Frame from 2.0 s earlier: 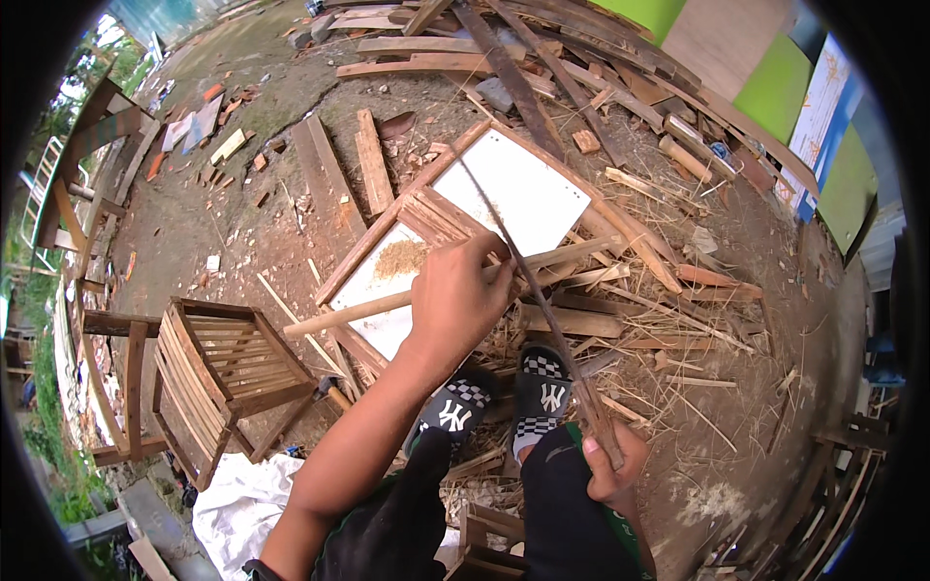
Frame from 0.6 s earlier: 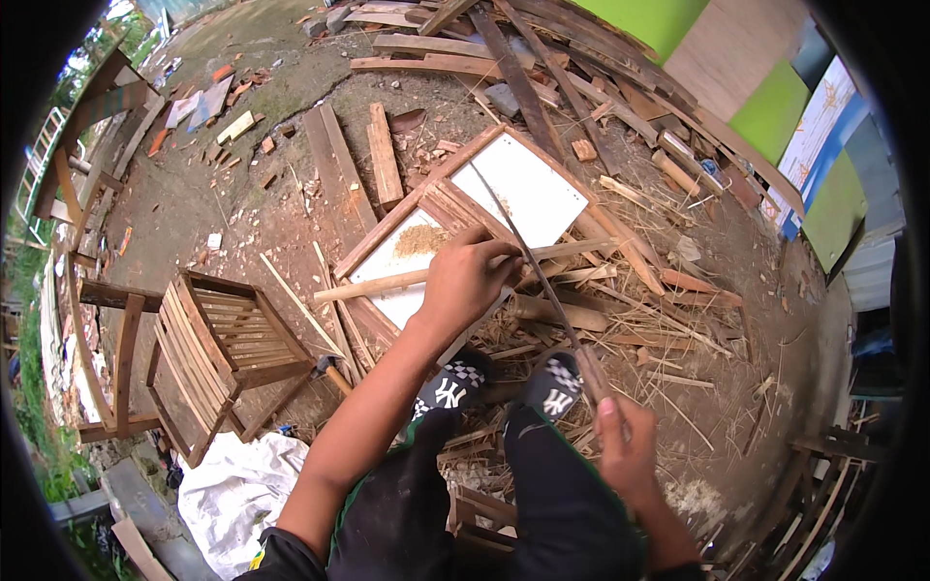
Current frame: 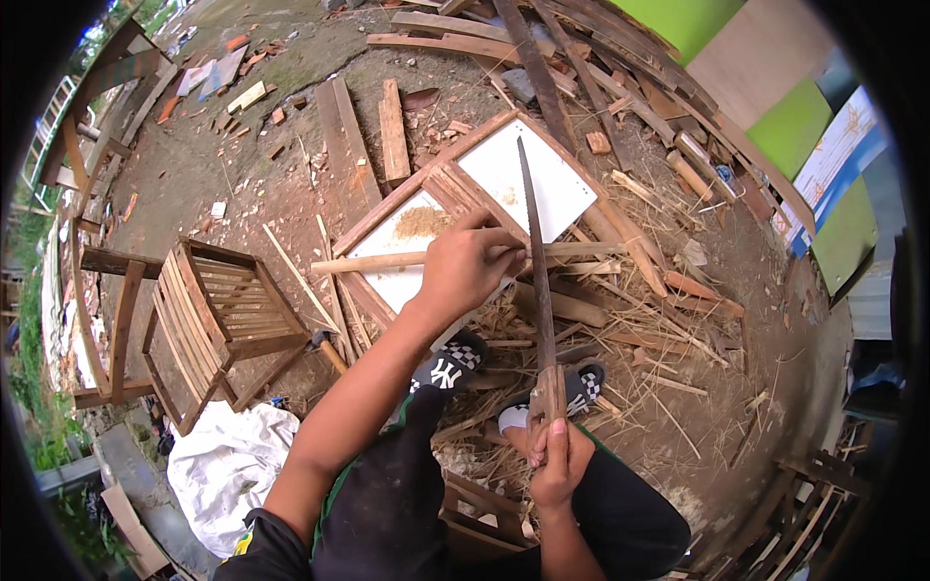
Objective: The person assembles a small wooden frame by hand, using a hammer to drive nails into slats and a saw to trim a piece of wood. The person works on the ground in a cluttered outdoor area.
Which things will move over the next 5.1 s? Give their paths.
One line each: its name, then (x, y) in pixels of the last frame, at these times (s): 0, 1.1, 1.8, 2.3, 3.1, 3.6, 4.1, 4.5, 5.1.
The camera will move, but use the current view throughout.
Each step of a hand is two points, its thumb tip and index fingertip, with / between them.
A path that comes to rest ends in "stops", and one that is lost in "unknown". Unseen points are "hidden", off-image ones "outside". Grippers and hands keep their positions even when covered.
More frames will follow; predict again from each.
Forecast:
hand saw with wooden handle: (542, 298) (536, 304) (535, 314) (534, 274) (532, 274) (535, 349) (536, 328) (537, 317) (537, 342)
right hand: (559, 420)/(541, 452) (547, 429)/(532, 455) (545, 431)/(529, 456) (543, 409)/(530, 438) (542, 416)/(523, 436) (541, 466)/(524, 481) (545, 450)/(525, 473) (540, 447)/(520, 463) (535, 457)/(521, 472)

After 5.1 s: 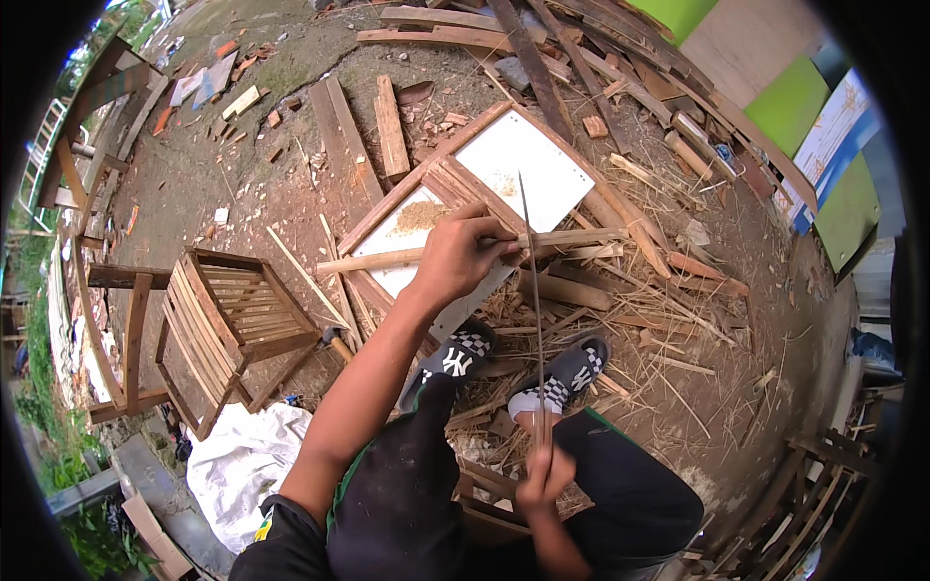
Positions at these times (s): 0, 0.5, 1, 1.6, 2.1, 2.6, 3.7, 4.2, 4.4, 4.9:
hand saw with wooden handle: (539, 328) (536, 367) (535, 285) (554, 265) (540, 308) (546, 313) (539, 377) (543, 374) (534, 274) (541, 302)
right hand: (542, 442)/(529, 457) (539, 468)/(525, 474) (547, 421)/(531, 438) (544, 389)/(550, 397) (533, 430)/(540, 426) (538, 435)/(541, 423) (525, 472)/(524, 479) (528, 473)/(527, 476) (530, 399)/(529, 415) (524, 418)/(524, 428)

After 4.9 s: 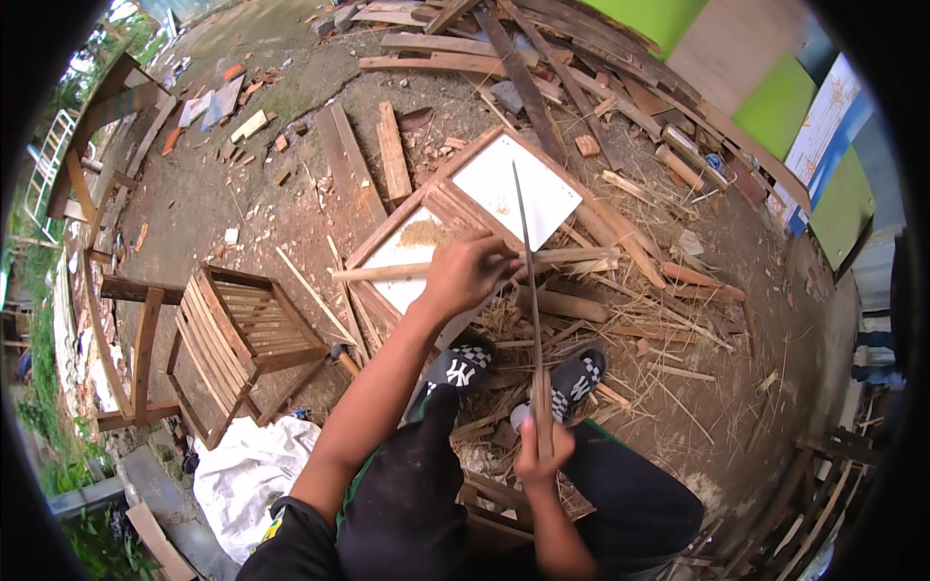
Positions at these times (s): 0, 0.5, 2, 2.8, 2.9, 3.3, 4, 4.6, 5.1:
hand saw with wooden handle: (535, 312) (530, 349) (535, 348) (536, 322) (536, 363) (538, 357) (533, 319) (547, 327) (545, 324)
left hand: (510, 262)/(501, 256) (510, 265)/(501, 257) (513, 264)/(501, 258) (511, 262)/(503, 255) (509, 263)/(501, 256) (512, 264)/(502, 258) (512, 264)/(504, 258) (525, 274)/(518, 264) (519, 263)/(511, 255)
right hand: (522, 423)/(523, 433) (523, 449)/(522, 461) (524, 450)/(521, 459) (527, 430)/(523, 439) (528, 468)/(523, 474) (528, 460)/(525, 474) (530, 429)/(529, 446) (553, 441)/(538, 451) (554, 445)/(537, 455)

